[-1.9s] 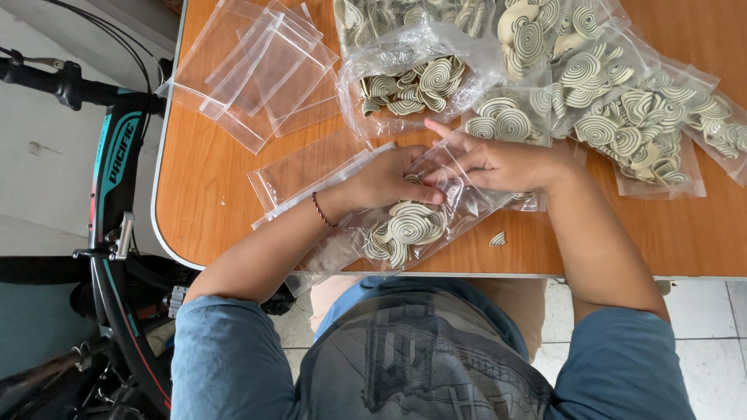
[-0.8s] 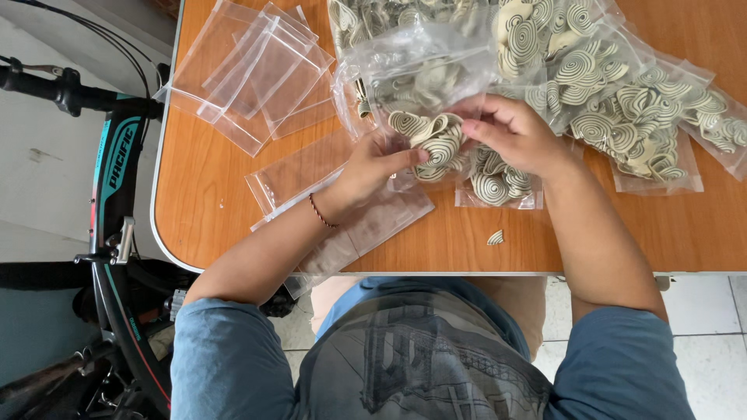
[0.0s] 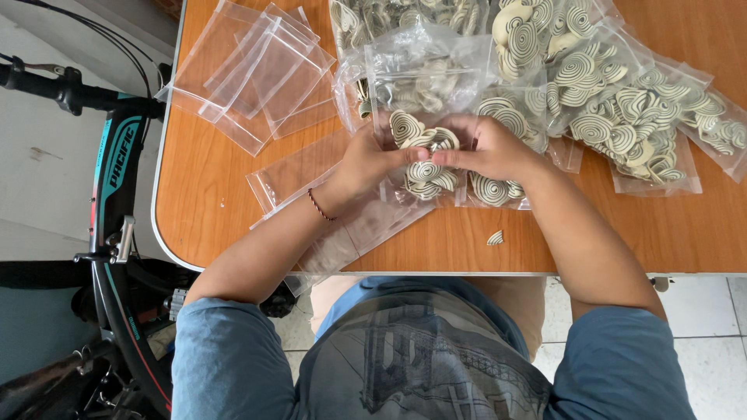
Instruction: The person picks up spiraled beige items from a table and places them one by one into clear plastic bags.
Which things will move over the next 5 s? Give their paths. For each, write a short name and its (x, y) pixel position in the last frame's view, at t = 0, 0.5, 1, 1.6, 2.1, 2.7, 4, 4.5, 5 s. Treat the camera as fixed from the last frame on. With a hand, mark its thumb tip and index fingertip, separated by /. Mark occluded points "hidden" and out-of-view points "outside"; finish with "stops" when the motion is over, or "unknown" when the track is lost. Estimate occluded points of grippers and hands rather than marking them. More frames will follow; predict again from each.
clear zip bag partly filled with spiral chips: (427, 131) (420, 158) (419, 144) (404, 183) (384, 179) (384, 182) (386, 187) (375, 164) (387, 169)
beige spiral chip: hidden hidden hidden hidden hidden hidden (433, 110) (425, 109) (450, 96)
left hand: (437, 156)/(423, 135) (416, 185)/(404, 174) (410, 174)/(419, 145) (389, 191)/(384, 181) (382, 187)/(385, 160) (426, 223)/(419, 117) (431, 234)/(431, 128) (408, 201)/(373, 72) (430, 218)/(388, 93)
right hand: (431, 163)/(429, 140) (435, 186)/(429, 163) (476, 91)/(463, 68) (479, 130)/(457, 131) (446, 144)/(432, 145) (441, 155)/(425, 136) (436, 123)/(427, 110) (439, 118)/(440, 110) (471, 93)/(466, 97)

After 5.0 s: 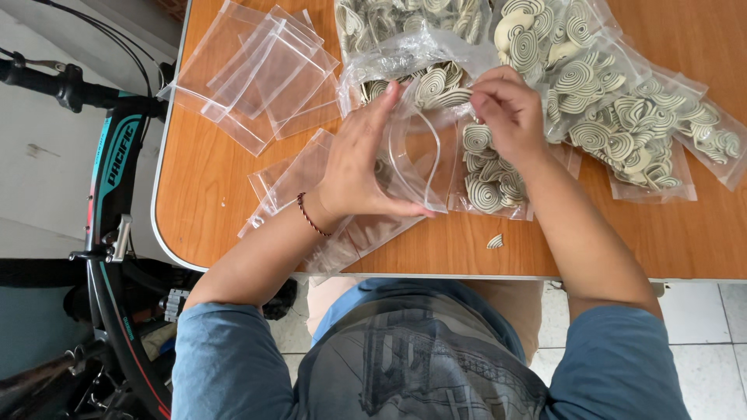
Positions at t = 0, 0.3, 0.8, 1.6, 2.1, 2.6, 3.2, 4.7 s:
beige spiral chip: (453, 99) (494, 97) (441, 133) (414, 156) (416, 162) (413, 155) hidden (407, 165)
left hand: (432, 219)/(395, 94) (427, 239)/(405, 96) (430, 211)/(409, 83) (430, 211)/(431, 101) (437, 215)/(442, 104) (428, 208)/(428, 131) (424, 208)/(423, 138) (426, 204)/(421, 130)
right hand: (474, 97)/(468, 100) (528, 85)/(520, 82) (463, 135)/(455, 130) (430, 160)/(426, 154) (429, 166)/(428, 158) (430, 166)/(426, 160) (426, 176)/(433, 171) (418, 84)/(422, 84)

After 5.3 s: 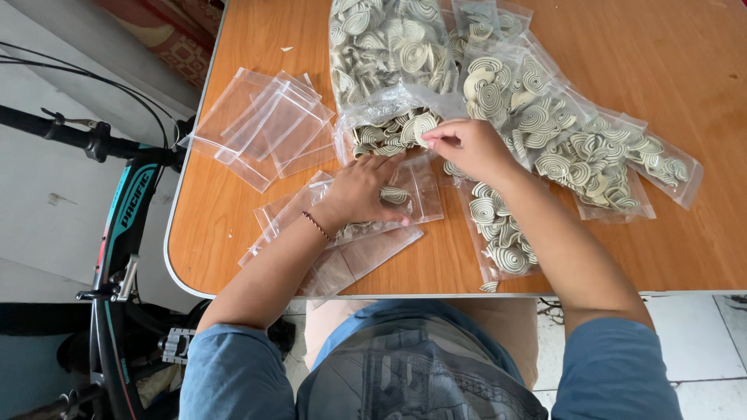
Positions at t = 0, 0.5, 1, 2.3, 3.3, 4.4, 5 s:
beige spiral chip: (425, 128) (443, 139) (460, 150) (420, 193) (397, 203) (396, 211) (395, 209)
clear zip bag full of spiral chips: (498, 219) (512, 203) (518, 195) (500, 185) stops
left hand: (408, 226)/(403, 156) (409, 226)/(403, 155) (408, 225)/(403, 153) (411, 225)/(400, 141) (411, 233)/(410, 148) (405, 242)/(414, 158) (409, 240)/(409, 162)
right hand: (431, 148)/(425, 140) (444, 142)/(447, 137) (483, 155)/(469, 149) (421, 180)/(417, 180) (408, 207)/(402, 189) (404, 216)/(394, 210) (433, 173)/(437, 172)

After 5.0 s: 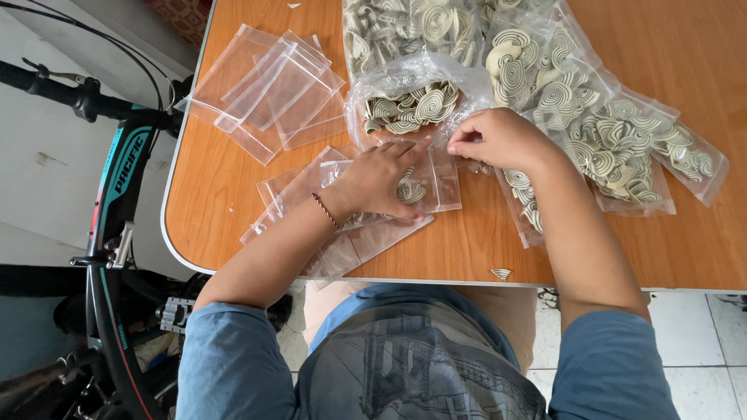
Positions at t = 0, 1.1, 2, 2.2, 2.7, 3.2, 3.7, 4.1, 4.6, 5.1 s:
beige spiral chip: hidden (379, 112) (455, 146) (452, 146) (414, 157) (410, 167) hidden hidden hidden hidden
left hand: (421, 224)/(426, 141) (414, 228)/(419, 157) (437, 211)/(402, 104) (441, 217)/(405, 103) (433, 213)/(406, 110) (431, 217)/(411, 113) (428, 218)/(413, 113) (429, 219)/(415, 116) (426, 219)/(418, 118) (423, 218)/(422, 120)
right hand: (452, 153)/(456, 153) (386, 131)/(386, 120) (474, 153)/(472, 148) (469, 151)/(466, 141) (423, 153)/(426, 144) (433, 173)/(423, 165) (432, 179)/(431, 174) (425, 186)/(418, 180) stops

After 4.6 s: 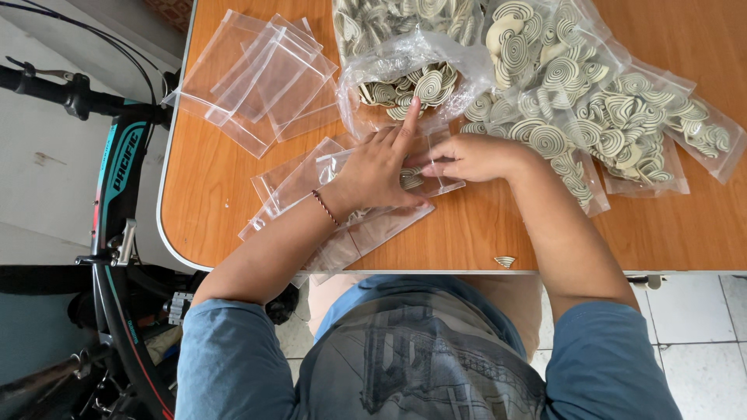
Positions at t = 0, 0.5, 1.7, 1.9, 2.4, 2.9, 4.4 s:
clear zip bag partly filled with spiral chips: (391, 175) (390, 177) (403, 149) (403, 152) (418, 133) (424, 139) (421, 149)
beige spiral chip: (410, 177) (408, 179) (405, 159) (406, 165) (412, 140) (414, 142) (407, 154)
left hand: (426, 208)/(413, 102) (422, 208)/(418, 104) (439, 194)/(400, 79) (429, 205)/(394, 79) (391, 126)/(408, 92) (432, 160)/(411, 113) (424, 144)/(413, 119)
right hand: (422, 175)/(422, 169) (422, 176)/(416, 171) (476, 104)/(467, 100) (456, 128)/(439, 114) (446, 133)/(442, 123) (434, 140)/(430, 117) (424, 152)/(421, 142)

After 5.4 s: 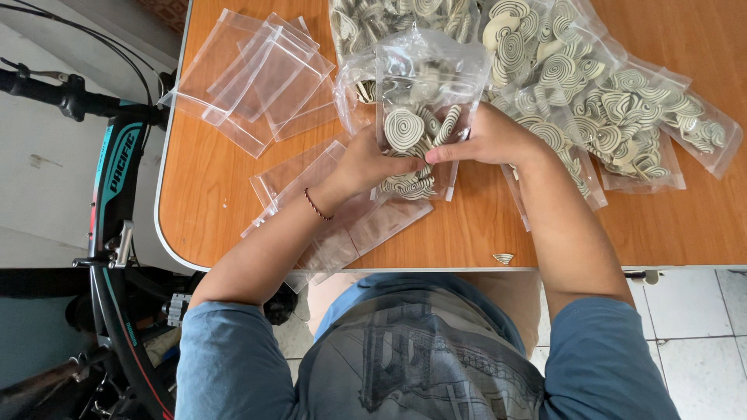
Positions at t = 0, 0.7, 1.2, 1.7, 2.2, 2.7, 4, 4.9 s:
left hand: (428, 167)/(414, 133) (429, 161)/(415, 136) (430, 159)/(409, 135) (433, 154)/(415, 138) (423, 150)/(411, 133) (413, 149)/(407, 131) (424, 157)/(411, 138) (403, 149)/(413, 122)
right hand: (418, 158)/(422, 133) (423, 171)/(423, 140) (428, 162)/(427, 134) (428, 132)/(428, 111) (434, 161)/(428, 137) (451, 149)/(452, 149) (431, 139)/(427, 127) (511, 97)/(446, 113)

